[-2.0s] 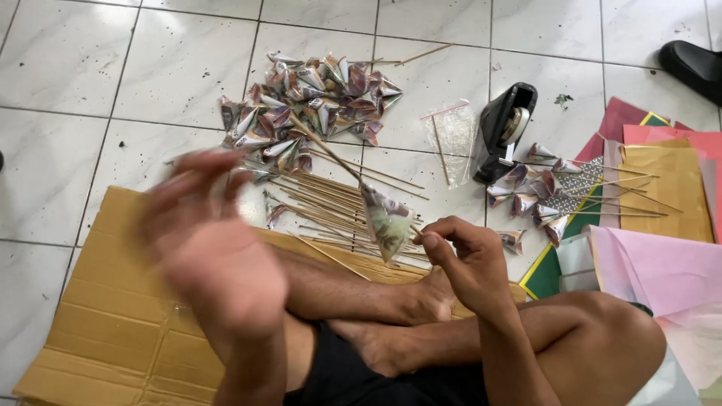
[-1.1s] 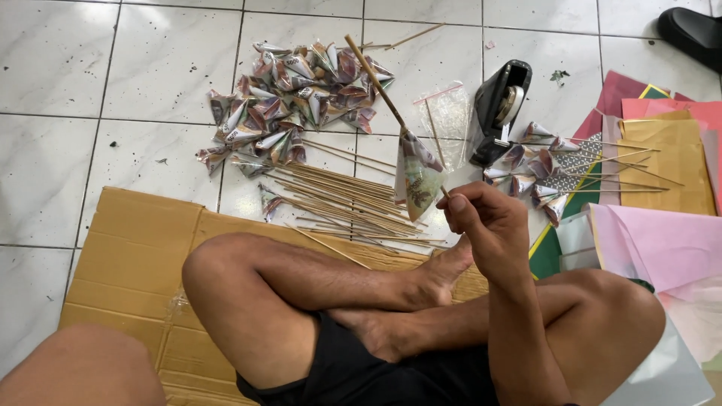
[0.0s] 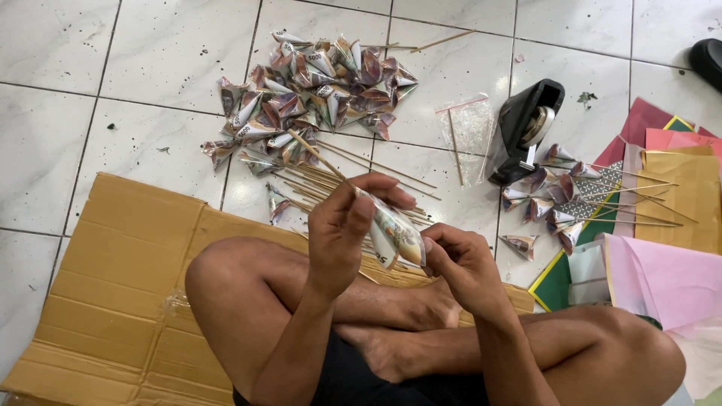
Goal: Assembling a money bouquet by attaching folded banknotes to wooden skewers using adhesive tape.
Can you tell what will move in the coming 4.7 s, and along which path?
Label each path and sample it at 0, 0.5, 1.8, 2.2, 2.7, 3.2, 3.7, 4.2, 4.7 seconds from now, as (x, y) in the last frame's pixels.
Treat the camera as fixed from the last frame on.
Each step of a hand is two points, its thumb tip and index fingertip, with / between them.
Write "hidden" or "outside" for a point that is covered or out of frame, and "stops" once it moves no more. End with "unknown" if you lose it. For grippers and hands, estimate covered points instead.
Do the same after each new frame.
folded banknote cone: (391, 232) (355, 215) (357, 232) (360, 231) (365, 227) (384, 239) (391, 245) (393, 246) (398, 248)
wooden skewer: (337, 173) (304, 175) (281, 163) (301, 154) (339, 167) (345, 137) (353, 133) (368, 136) (378, 139)
left hand: (375, 197)/(396, 188) (301, 175)/(335, 176) (315, 185)/(349, 205) (326, 177)/(354, 200) (346, 174)/(366, 200) (367, 184)/(389, 210) (380, 187)/(400, 215) (389, 189)/(408, 219) (394, 189)/(414, 221)
right hand: (424, 243)/(413, 253) (420, 240)/(411, 254) (404, 252)/(405, 256) (401, 264)/(392, 261) (399, 292)/(395, 282) (395, 271)/(400, 267) (407, 264)/(409, 262) (402, 261)/(408, 243) (403, 252)/(406, 246)

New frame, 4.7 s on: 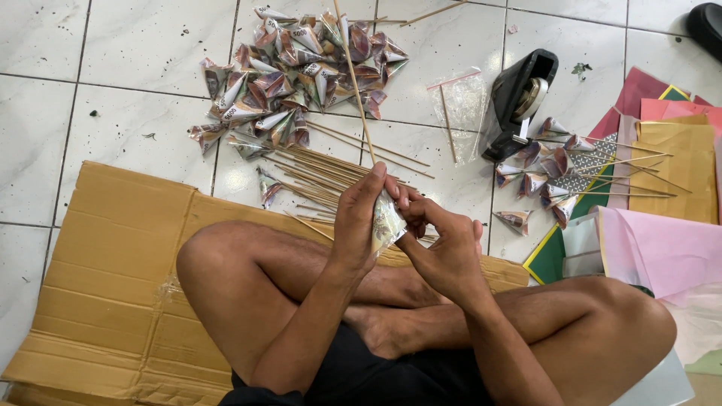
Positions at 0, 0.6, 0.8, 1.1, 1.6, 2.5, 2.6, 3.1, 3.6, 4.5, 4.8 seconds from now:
folded banknote cone: (386, 223) (386, 224) (376, 205) (360, 204) (398, 246) (399, 224) (398, 224) (394, 208) (404, 204) stops
wooden skewer: (362, 113) (351, 111) (335, 120) (343, 127) (423, 200) (547, 148) (553, 151) (411, 94) (432, 91) (424, 93) (441, 95)
piece of clear tape: hidden hidden hidden hidden hidden hidden hidden hidden (524, 124) (517, 139) (515, 140)
left hand: (379, 163)/(401, 195) (376, 164)/(398, 193) (362, 158)/(381, 176) (355, 157)/(369, 169) (418, 194)/(417, 217) (434, 219)/(433, 215) (432, 218)/(431, 212) (399, 181)/(415, 181) (410, 189)/(423, 175) (410, 182)/(424, 174) (415, 187)/(427, 178)
right hand: (392, 229)/(395, 222) (397, 224)/(397, 221) (399, 217)/(393, 214) (398, 218)/(393, 215) (439, 187)/(429, 185) (467, 180)/(455, 186) (467, 181)/(455, 187) (542, 143)/(537, 145) (524, 130)/(524, 131) (520, 146)/(521, 146) (513, 148)/(516, 149)

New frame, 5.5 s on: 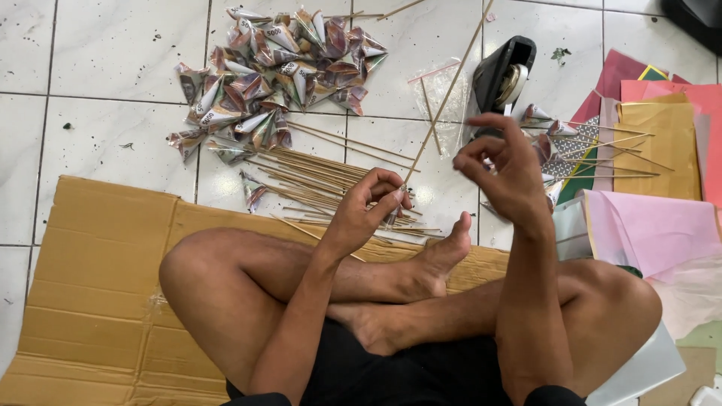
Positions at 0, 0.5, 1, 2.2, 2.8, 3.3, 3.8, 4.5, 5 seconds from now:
folded banknote cone: (395, 209) (393, 214) (394, 213) (387, 224) (389, 235) (382, 231) (387, 218) (379, 244) (389, 236)
wooden skewer: (444, 101) (463, 106) (461, 105) (470, 107) (491, 123) (504, 134) (498, 125) (456, 119) (456, 111)
piece of clear tape: (460, 141) (408, 191) (405, 190) (402, 199) (406, 208) (401, 200) (398, 205) hidden hidden
left hand: (401, 194)/(404, 185) (404, 200)/(407, 191) (405, 202)/(405, 192) (400, 207)/(399, 186) (404, 211)/(410, 185) (394, 205)/(399, 199) (405, 219)/(396, 208) (400, 215)/(414, 230) (403, 225)/(405, 206)
right hand: (457, 162)/(468, 119) (420, 194)/(428, 163) (413, 192)/(425, 162) (402, 199)/(402, 198) (404, 215)/(395, 202) (405, 202)/(401, 193) (401, 205)/(397, 194) (391, 222)/(395, 224) (407, 203)/(409, 203)

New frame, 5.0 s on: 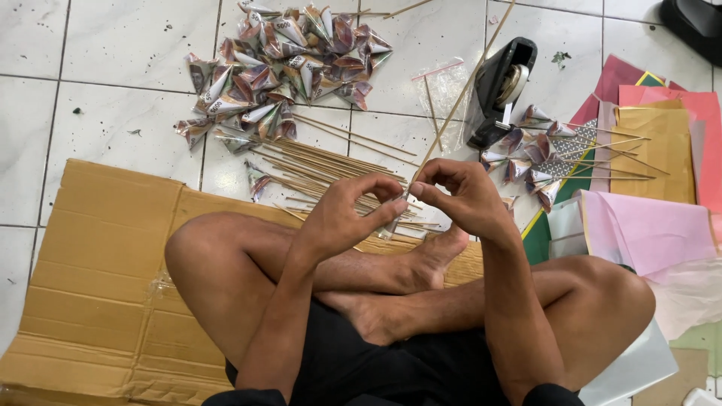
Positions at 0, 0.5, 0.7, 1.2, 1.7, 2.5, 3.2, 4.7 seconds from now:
folded banknote cone: (391, 221) (382, 237) (383, 256) (414, 244) (514, 173) (518, 160) stops
wooden skewer: (459, 99) (486, 124) (499, 164) (555, 199) (617, 188) hidden hidden hidden
left hand: (406, 208)/(408, 191) (399, 229)/(410, 220) (400, 243)/(416, 242) (405, 239)/(403, 237) (427, 256)/(417, 239) (424, 247)/(396, 244) (419, 272)/(392, 268) (256, 163)/(260, 164)
right hand: (409, 188)/(411, 189) (397, 221)/(398, 219) (405, 243)/(403, 240) (467, 234)/(463, 234) (537, 173)/(531, 185) (426, 212)/(438, 222) (418, 251)/(427, 253) (364, 217)/(365, 210)

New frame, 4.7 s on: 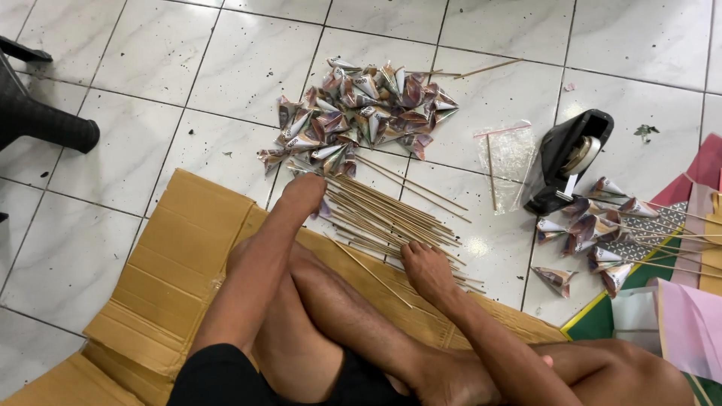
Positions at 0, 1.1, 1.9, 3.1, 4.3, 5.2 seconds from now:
folded banknote cone: (322, 206) (362, 161) (370, 182) (370, 183) (390, 201) (420, 239)
wooden skewer: (393, 236) (505, 258) (486, 279) (493, 265) (488, 302) (445, 252)
left hand: (315, 199)/(319, 200) (355, 158)/(355, 139) (357, 155)/(369, 159) (353, 158)/(365, 163) (374, 173)/(389, 179) (397, 196)/(416, 212)
right hand: (406, 264)/(408, 257) (489, 252)/(477, 244) (466, 267)/(453, 254) (473, 255)/(461, 239) (441, 252)/(436, 250) (451, 258)/(441, 264)

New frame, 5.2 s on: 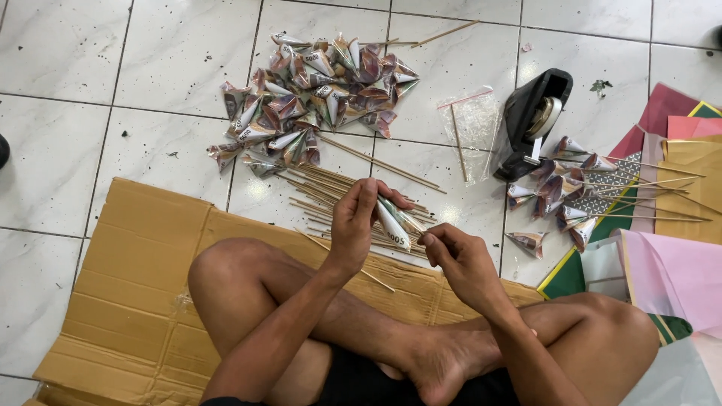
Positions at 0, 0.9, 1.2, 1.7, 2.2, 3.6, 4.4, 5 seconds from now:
folded banknote cone: (396, 224) (403, 235) (414, 242) (368, 203) (391, 215) (397, 227) (398, 235) (402, 237)
wooden skewer: (422, 232) (427, 246) (380, 191) (390, 219) (360, 171) (372, 160) (376, 153) (376, 152)
left hand: (366, 181)/(388, 195) (381, 193)/(405, 210) (392, 196)/(415, 215) (339, 167)/(360, 176) (368, 176)/(388, 184) (392, 191)/(406, 205) (397, 195)/(412, 210) (401, 198)/(416, 213)
right hand: (429, 237)/(420, 245) (418, 242)/(420, 240) (416, 246)/(419, 242) (422, 242)/(416, 251) (421, 238)/(416, 237) (412, 247)/(413, 238) stops

